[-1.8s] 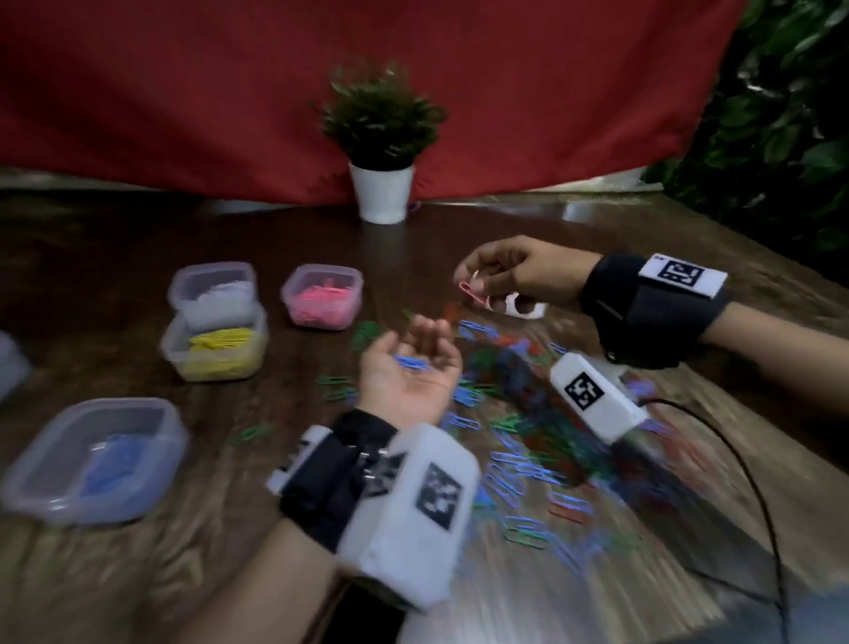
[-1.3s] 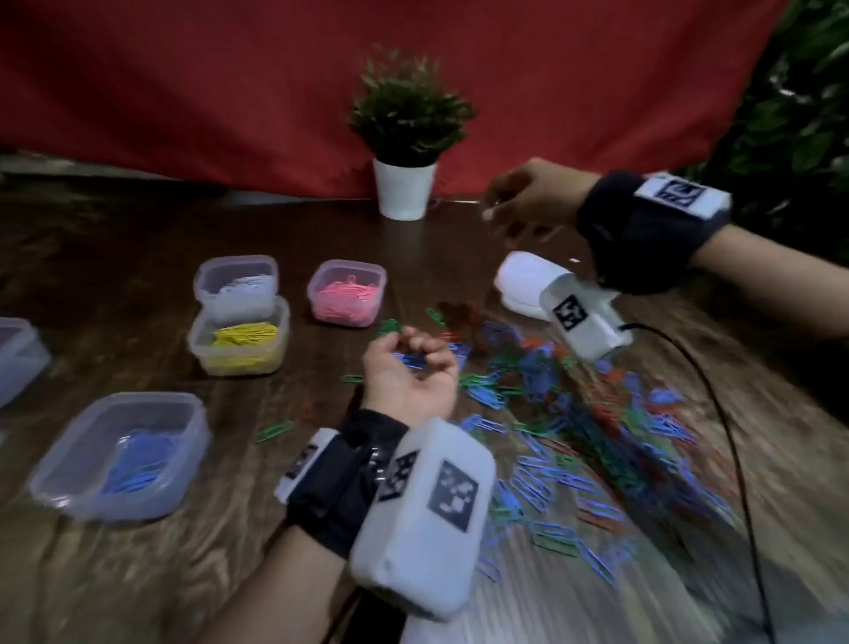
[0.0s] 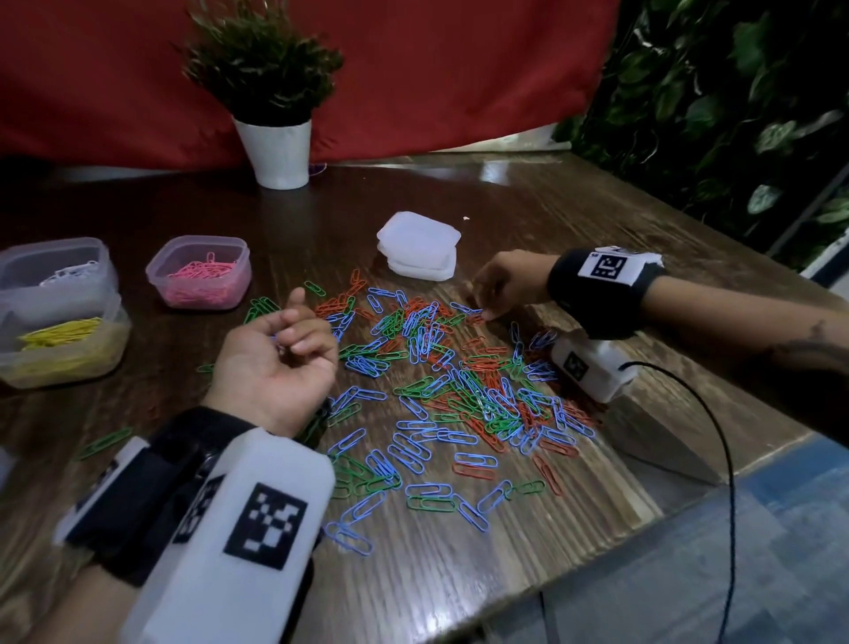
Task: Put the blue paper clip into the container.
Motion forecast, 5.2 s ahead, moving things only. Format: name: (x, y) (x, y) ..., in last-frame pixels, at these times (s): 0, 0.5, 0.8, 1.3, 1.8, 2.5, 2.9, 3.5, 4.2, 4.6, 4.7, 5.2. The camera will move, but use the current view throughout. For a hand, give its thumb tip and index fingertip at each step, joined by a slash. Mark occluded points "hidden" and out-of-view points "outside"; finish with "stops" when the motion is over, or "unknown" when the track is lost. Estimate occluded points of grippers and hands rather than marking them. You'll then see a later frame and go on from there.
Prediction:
bunch of blue paper clips: (281, 345) (279, 344) (285, 349) (317, 338) (274, 333) (272, 326) (275, 329) (293, 326) (310, 307) (316, 324) (320, 326) (323, 343)
blue paper clip: (467, 311) (456, 307) (465, 298) (296, 282) hidden hidden hidden hidden hidden hidden hidden hidden
left hand: (303, 316)/(299, 292) (304, 312)/(300, 288) (309, 316)/(305, 292) (291, 280)/(337, 270) (267, 292)/(247, 307) (259, 286)/(248, 300) (266, 291)/(259, 302) (276, 281)/(306, 268) (288, 278)/(329, 256) (292, 278)/(318, 249) (290, 279)/(321, 249) (296, 288)/(342, 278)
right hand: (484, 320)/(482, 313) (461, 316)/(467, 307) (464, 311)/(479, 308) (313, 293)/(309, 287) (435, 345)/(408, 322) (408, 361)/(393, 339) (404, 342)/(405, 338) (287, 283)/(282, 276) (287, 331)/(306, 318) (302, 293)/(301, 313) (319, 287)/(311, 319) (403, 269)/(413, 295)

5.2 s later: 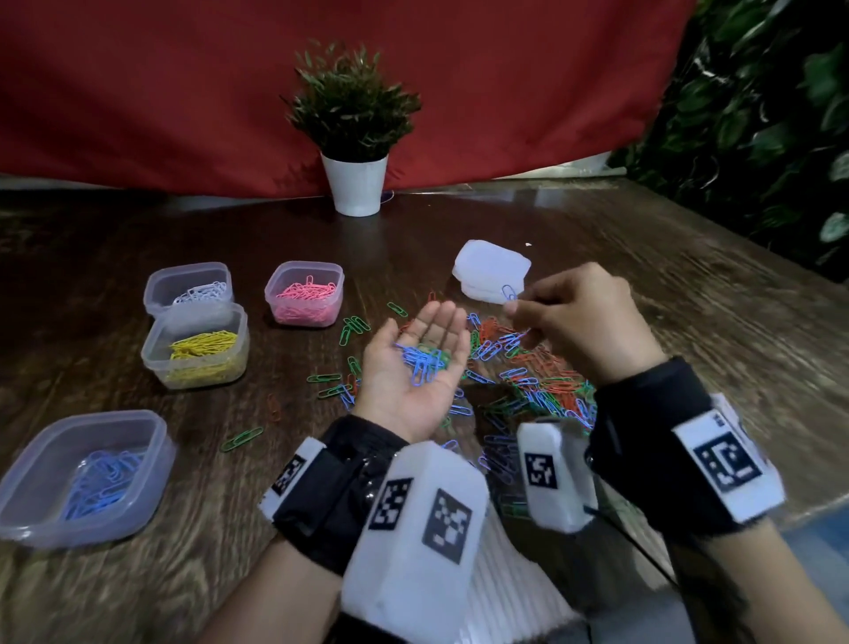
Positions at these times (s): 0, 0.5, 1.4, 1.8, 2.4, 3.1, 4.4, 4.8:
bunch of blue paper clips: (423, 361) (427, 356) (425, 347) (430, 348) (358, 333) (353, 345) (371, 356) (374, 356)
stack of white plastic lids: (491, 271) (491, 271) (491, 271) (491, 271) (491, 271) (491, 271) (494, 251) (481, 263)
green paper clips: (442, 357) (447, 346) (455, 314) (478, 299) hidden hidden hidden hidden
left hand: (399, 312)/(445, 305) (411, 312)/(460, 296) (416, 304)/(456, 276) (423, 303)/(468, 272) (355, 291)/(368, 273) (360, 307)/(354, 322) (371, 323)/(365, 338) (373, 324)/(368, 336)
right hand: (499, 299)/(510, 322) (453, 341)/(453, 331) (459, 324)/(466, 335) (492, 305)/(494, 311) (515, 320)/(504, 317) (496, 359)/(489, 345) (445, 316)/(463, 313) (438, 335)/(460, 322)

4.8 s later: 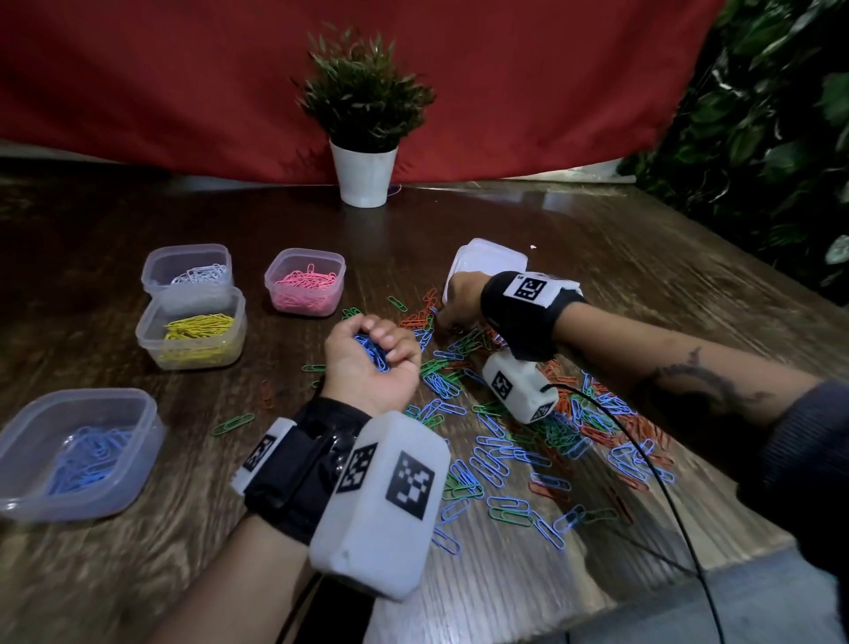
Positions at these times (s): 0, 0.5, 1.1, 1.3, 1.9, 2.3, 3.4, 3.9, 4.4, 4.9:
bunch of blue paper clips: (371, 349) (372, 350) (375, 352) (375, 352) (370, 348) (366, 348) (297, 331) (308, 332) (322, 326) (296, 326)
blue paper clip: hidden hidden hidden hidden hidden hidden (412, 339) (411, 315) hidden hidden
left hand: (372, 317)/(367, 329) (373, 316)/(368, 330) (373, 315)/(370, 331) (377, 316)/(371, 331) (372, 314)/(366, 327) (365, 316)/(361, 327) (298, 305)/(291, 313) (312, 301)/(306, 307) (309, 300)/(316, 283) (305, 286)/(284, 310)
right hand: (437, 333)/(460, 321) (474, 300)/(480, 298) (472, 317)/(490, 306) (468, 317)/(483, 308) (477, 306)/(473, 303) (457, 316)/(459, 309) (433, 355)/(406, 338) (422, 330)/(427, 326) (385, 251)/(389, 246) (429, 366)/(423, 354)

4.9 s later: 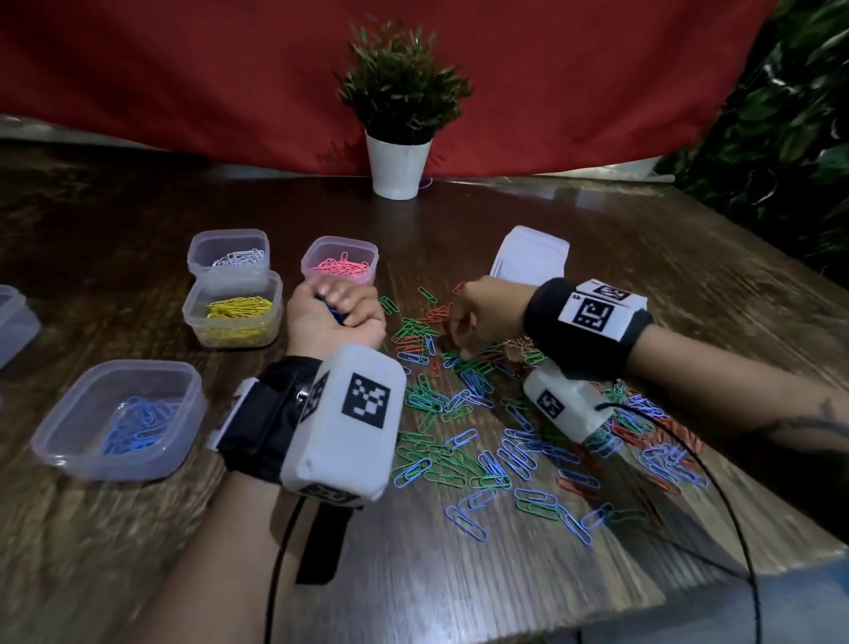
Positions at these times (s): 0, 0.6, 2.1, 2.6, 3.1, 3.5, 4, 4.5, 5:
bunch of blue paper clips: (333, 311) (284, 292) (263, 285) (267, 283) (253, 284) (348, 271) (384, 296) (353, 277) (362, 309)
small cluster of blue paper clips: hidden hidden hidden hidden (364, 358) (419, 282) (462, 249) (426, 234) (364, 285)
left hand: (343, 272)/(324, 294) (284, 262)/(273, 277) (264, 254)/(247, 273) (267, 243)/(246, 270) (253, 254)/(237, 268) (372, 233)/(376, 260) (436, 312)/(432, 310) (401, 264)/(400, 257) (367, 276)/(386, 271)
right hand: (458, 357)/(453, 345) (429, 349)/(431, 342) (389, 358)/(391, 363) (359, 381)/(367, 354) (372, 372)/(370, 366) (435, 301)/(436, 252) (469, 266)/(475, 238) (429, 250)/(442, 223) (376, 285)/(378, 279)

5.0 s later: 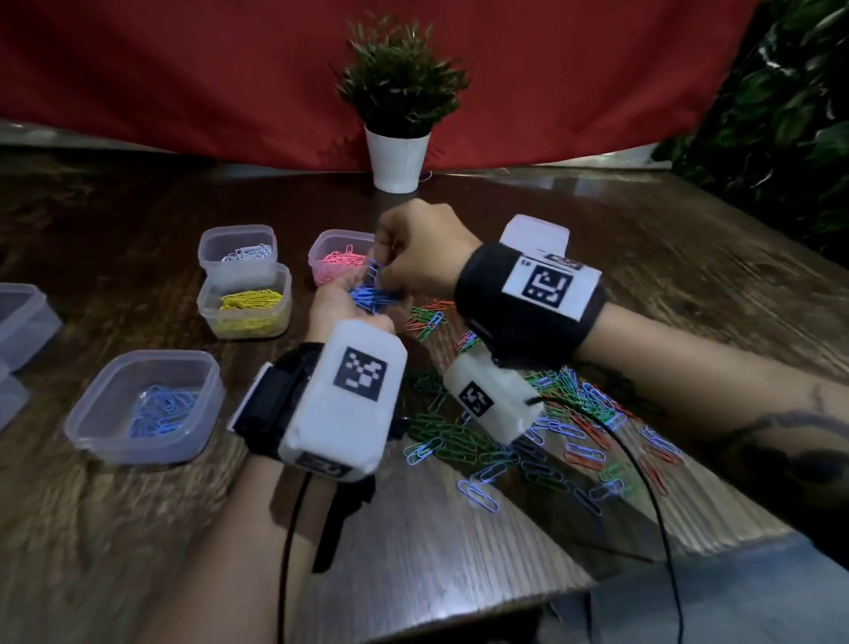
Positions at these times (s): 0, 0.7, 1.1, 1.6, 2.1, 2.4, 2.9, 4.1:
bunch of blue paper clips: (370, 296) (334, 281) (335, 279) (338, 281) (355, 285) (402, 277) (406, 281) (424, 303)
few blue paper clips: hidden hidden hidden hidden (476, 319) (472, 268) (475, 267) (510, 278)
left hand: (373, 265)/(392, 258) (363, 248)/(347, 253) (353, 247)/(342, 258) (359, 248)/(345, 259) (375, 255)/(365, 262) (453, 262)/(450, 276) (460, 287)/(455, 285) (439, 251)/(458, 268)
right hand: (384, 272)/(385, 266) (505, 351)/(511, 344) (483, 376)/(481, 368) (473, 381)/(478, 373) (481, 341)/(497, 353) (470, 292)/(488, 307) (469, 291)/(480, 299) (502, 293)/(512, 325)

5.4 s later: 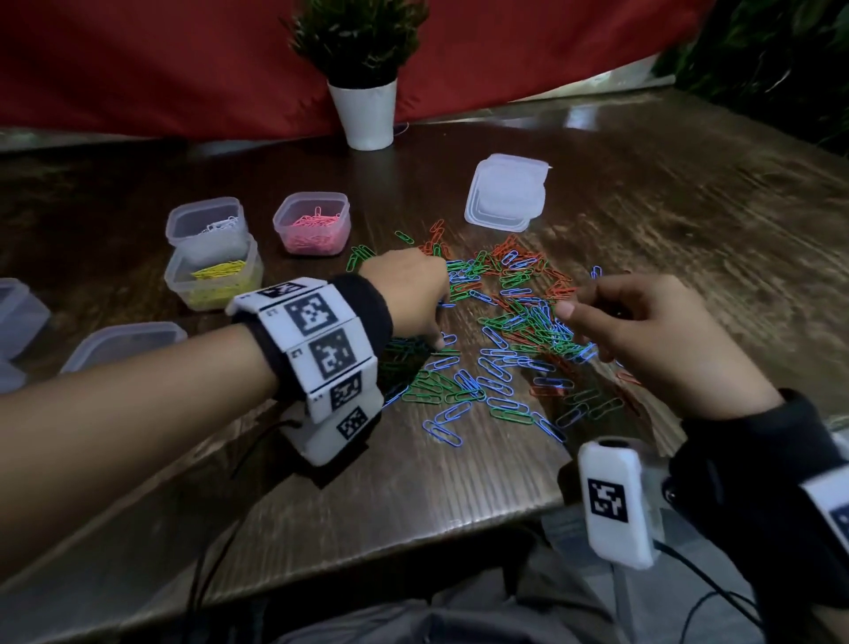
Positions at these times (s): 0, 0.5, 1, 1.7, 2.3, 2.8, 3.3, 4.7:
bunch of blue paper clips: hidden (407, 287) (274, 303) (38, 333) (141, 369) hidden hidden hidden
few blue paper clips: (596, 272) (598, 271) (415, 293) (157, 324) hidden hidden hidden hidden
blue paper clip: (444, 340) (431, 327) (343, 227) hidden hidden hidden hidden hidden
left hand: (451, 342)/(432, 320) (435, 334)/(428, 330) (338, 221)/(308, 241) (103, 348)/(96, 360) (149, 352)/(143, 350) (203, 337)/(184, 318) (360, 346)/(331, 338) (446, 267)/(437, 275)
right hand: (550, 303)/(565, 328) (523, 298)/(534, 327) (460, 350)/(446, 336) (164, 325)/(149, 328) (226, 264)/(216, 267) (404, 256)/(400, 258) (444, 258)/(429, 251) (514, 214)/(547, 206)

